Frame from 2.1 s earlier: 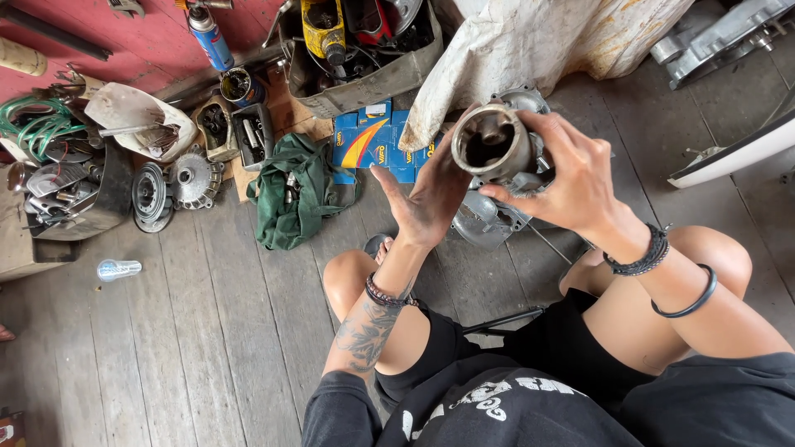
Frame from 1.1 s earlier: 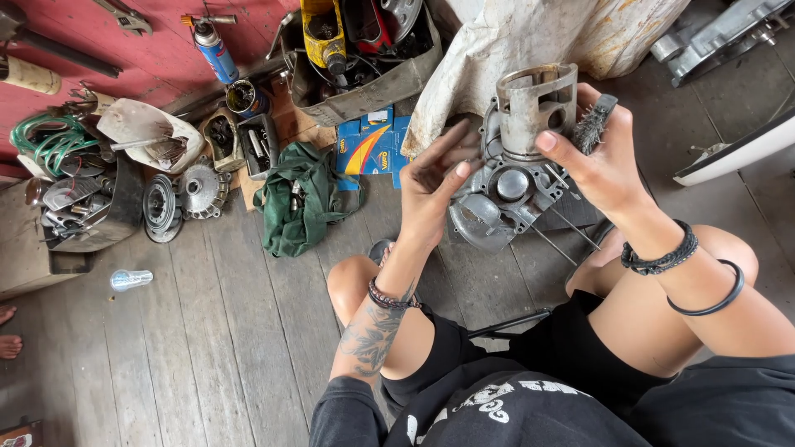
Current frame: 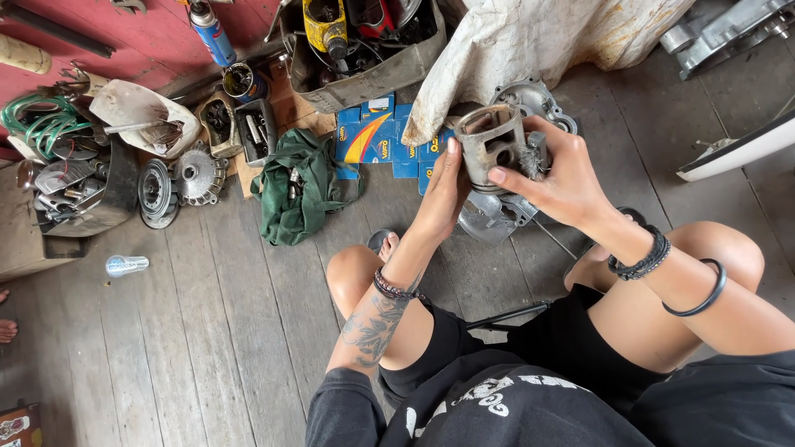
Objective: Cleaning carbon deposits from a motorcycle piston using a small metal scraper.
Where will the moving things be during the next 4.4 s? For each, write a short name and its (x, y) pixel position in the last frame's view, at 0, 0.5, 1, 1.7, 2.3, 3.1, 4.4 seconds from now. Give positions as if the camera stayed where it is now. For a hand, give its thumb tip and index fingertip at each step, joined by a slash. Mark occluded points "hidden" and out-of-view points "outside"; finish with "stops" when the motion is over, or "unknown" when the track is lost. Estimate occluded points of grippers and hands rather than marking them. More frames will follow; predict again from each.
metal piston: (492, 147) (480, 160) (466, 154) (452, 141) (440, 144) (464, 91) (439, 122)
dark-handled wire brush: (534, 156) (539, 143) (550, 139) (530, 157) (504, 165) (523, 124) (505, 163)
left hand: (462, 134)/(484, 123) (440, 136)/(483, 129) (432, 130)/(471, 119) (458, 149)/(430, 118) (460, 152)/(434, 119) (456, 89)/(436, 71) (443, 109)/(413, 94)
right hand: (486, 172)/(502, 135) (496, 158)/(513, 138) (504, 157)/(518, 116) (474, 207)/(500, 161) (480, 172)/(496, 150) (515, 120)/(521, 111) (486, 116)/(489, 110)

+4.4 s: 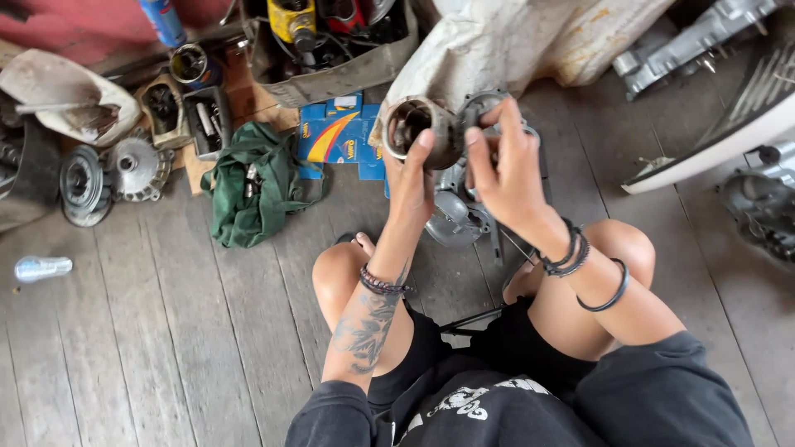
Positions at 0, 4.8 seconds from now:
metal piston: (420, 132) (492, 130)
dark-handled wire brush: (489, 180) (474, 217)
left hand: (427, 120)/(392, 100) (495, 134)/(482, 132)
right hand: (473, 132)/(475, 126) (557, 216)/(562, 200)

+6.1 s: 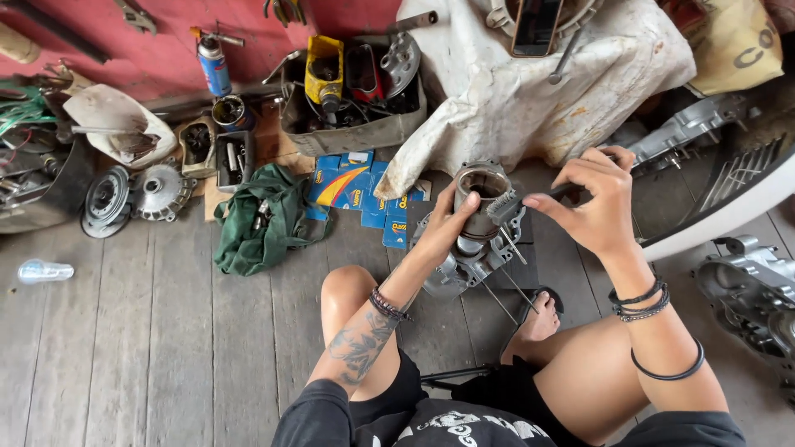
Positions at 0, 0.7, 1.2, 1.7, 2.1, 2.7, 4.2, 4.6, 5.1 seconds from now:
metal piston: (482, 199) (479, 203) (471, 204) (470, 200) (460, 196) (358, 210) (464, 217) (472, 212) (462, 198)
dark-handled wire brush: (559, 194) (570, 195) (558, 201) (549, 202) (546, 193) (437, 188) (560, 204) (535, 225) (562, 197)
left hand: (482, 194)/(465, 170) (471, 198)/(461, 177) (465, 194)/(457, 170) (475, 194)/(469, 154) (464, 193)/(457, 152) (350, 209)/(359, 182) (455, 203)/(471, 180) (471, 196)/(479, 169) (452, 192)/(459, 163)
right hand: (514, 207)/(551, 201) (520, 206)/(556, 199) (504, 212)/(544, 207) (503, 209)/(543, 206) (502, 201)/(541, 199) (406, 204)/(435, 197) (510, 218)/(552, 213) (497, 230)/(536, 221) (512, 202)/(549, 204)

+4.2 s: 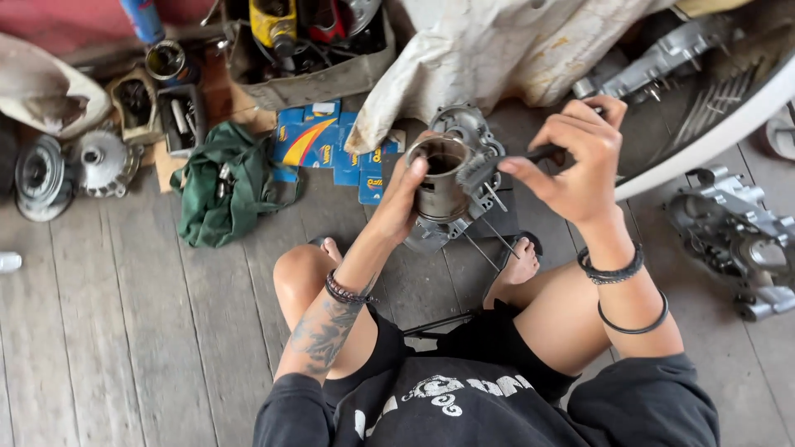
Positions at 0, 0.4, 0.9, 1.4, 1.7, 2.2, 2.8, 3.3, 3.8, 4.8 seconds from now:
metal piston: (439, 174) (447, 168) (435, 153) (435, 147) (435, 148) (438, 150) (436, 163) (444, 170) (453, 174) (439, 174)
dark-handled wire brush: (542, 154) (515, 179) (544, 145) (538, 139) (539, 143) (549, 139) (528, 180) (535, 176) (537, 165) (538, 165)
left hand: (428, 160)/(445, 131) (445, 150)/(452, 118) (423, 147)/(429, 112) (421, 144)/(427, 103) (429, 156)/(424, 109) (420, 154)/(429, 108) (462, 178)/(436, 132) (475, 174)/(450, 137) (469, 164)/(459, 141) (465, 166)/(444, 142)
right hand: (488, 173)/(533, 164) (475, 188)/(516, 173) (490, 155)/(529, 153) (486, 154)/(526, 148) (487, 157)/(528, 151) (498, 155)/(533, 149) (501, 180)/(499, 161) (499, 182)/(493, 172) (486, 188)/(490, 182) (499, 178)/(503, 173)

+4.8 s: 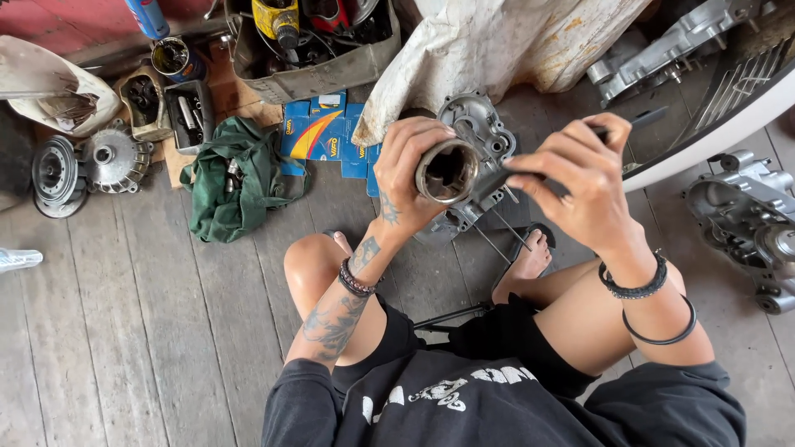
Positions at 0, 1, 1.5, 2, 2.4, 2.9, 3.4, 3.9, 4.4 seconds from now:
metal piston: (447, 171) (464, 173) (465, 178) (463, 173) (457, 175) (452, 183) (449, 181) (446, 185) (449, 189)
dark-handled wire brush: (553, 159) (508, 194) (501, 205) (507, 187) (551, 136) (539, 179) (540, 171) (534, 170) (530, 182)
left hand: (474, 162)/(452, 137) (479, 163)/(469, 140) (484, 182)/(467, 141) (485, 172)/(468, 141) (481, 168)/(465, 144) (477, 174)/(461, 150) (466, 175)/(455, 151) (470, 185)/(450, 152) (467, 183)/(454, 155)
right hand: (510, 174)/(515, 168) (489, 182)/(494, 181) (482, 189)/(487, 187) (486, 184)/(492, 185) (502, 158)/(509, 145) (496, 180)/(514, 160) (491, 192)/(505, 177) (488, 184)/(502, 163) (478, 198)/(492, 178)

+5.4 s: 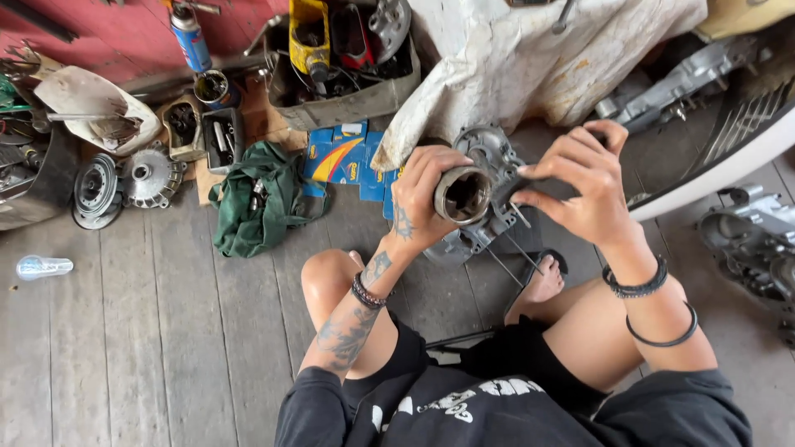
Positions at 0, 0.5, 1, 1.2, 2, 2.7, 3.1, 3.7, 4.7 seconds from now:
metal piston: (463, 195) (469, 209) (470, 193) (464, 193) (469, 191) (455, 307) (463, 402) outside outside
dark-handled wire brush: (556, 181) (561, 157) (518, 194) (511, 191) (506, 222) (497, 340) outside outside outside
left hand: (483, 194)/(471, 170) (492, 203)/(476, 179) (490, 184)/(471, 164) (486, 189)/(463, 164) (497, 209)/(474, 167) (476, 315)/(459, 289) (476, 404)/(465, 385) outside outside
right hand: (499, 205)/(516, 193) (520, 180)/(538, 165) (486, 193)/(497, 195) (482, 187)/(493, 194) (475, 218)/(486, 218) (469, 336)/(473, 331) outside/(491, 441) outside outside

